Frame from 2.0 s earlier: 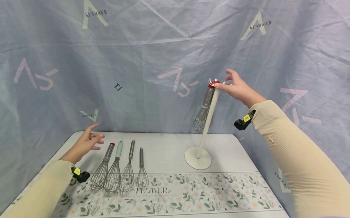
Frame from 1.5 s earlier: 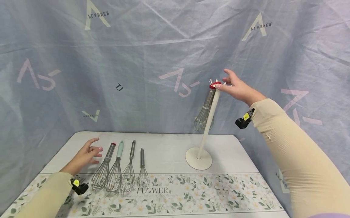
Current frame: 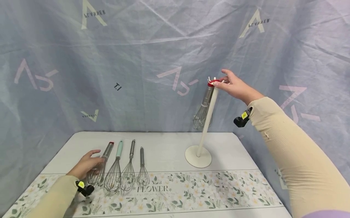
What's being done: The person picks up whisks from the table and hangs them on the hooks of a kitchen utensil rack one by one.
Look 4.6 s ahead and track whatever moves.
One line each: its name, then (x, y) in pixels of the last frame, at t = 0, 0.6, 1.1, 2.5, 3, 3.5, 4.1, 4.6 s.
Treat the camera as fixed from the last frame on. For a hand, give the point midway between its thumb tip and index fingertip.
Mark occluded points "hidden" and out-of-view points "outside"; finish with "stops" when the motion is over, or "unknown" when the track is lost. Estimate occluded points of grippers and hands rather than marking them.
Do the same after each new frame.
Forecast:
steel whisk with red tip: (103, 162) (101, 154) (105, 150) (137, 119) (152, 113) (166, 107) (182, 100) (184, 98)
left hand: (102, 155) (100, 146) (109, 140) (141, 110) (155, 104) (170, 99) (185, 95) (189, 95)

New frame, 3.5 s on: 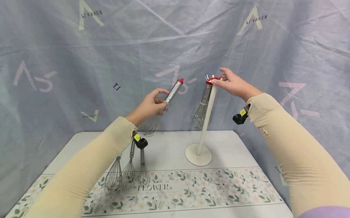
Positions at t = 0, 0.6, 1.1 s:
steel whisk with red tip: (164, 105) (179, 99) (181, 97)
left hand: (169, 98) (183, 93) (187, 93)

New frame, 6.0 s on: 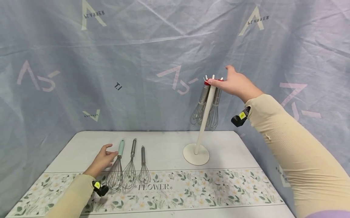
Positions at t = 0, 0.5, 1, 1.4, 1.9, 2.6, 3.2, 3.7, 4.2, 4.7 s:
whisk with mint green handle: (118, 162) (118, 162) (118, 162) (118, 162) (118, 162) (118, 162) (118, 162) (118, 162) (116, 159) (119, 146)
left hand: (114, 148) (116, 151) (119, 154) (119, 155) (119, 155) (118, 155) (118, 155) (119, 155) (118, 153) (123, 139)

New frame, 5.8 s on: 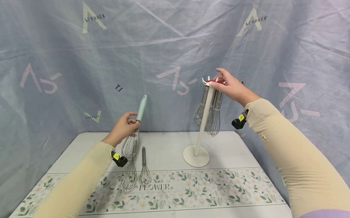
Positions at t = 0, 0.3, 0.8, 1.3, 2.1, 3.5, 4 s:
whisk with mint green handle: (136, 126) (143, 122) (155, 115) (164, 112) (179, 110) (188, 113) (192, 113)
left hand: (139, 119) (146, 114) (158, 109) (168, 106) (183, 106) (191, 109) (192, 115)

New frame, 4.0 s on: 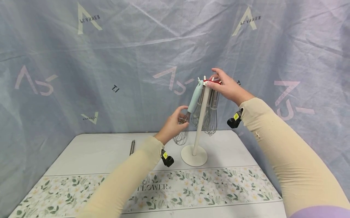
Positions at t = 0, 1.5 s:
left hand: (189, 115) (154, 127)

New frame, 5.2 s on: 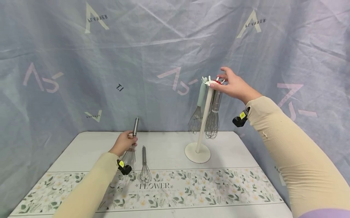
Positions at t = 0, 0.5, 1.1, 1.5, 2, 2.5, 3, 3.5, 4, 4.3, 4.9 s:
all-steel whisk with hanging loop: (132, 143) (140, 131) (152, 121) (160, 112) (168, 107) (176, 106) (180, 110) (183, 112) (187, 114) (190, 115) (196, 113)
left hand: (135, 135) (144, 123) (156, 112) (163, 104) (172, 99) (180, 100) (185, 102) (188, 105) (190, 109) (192, 113) (193, 128)

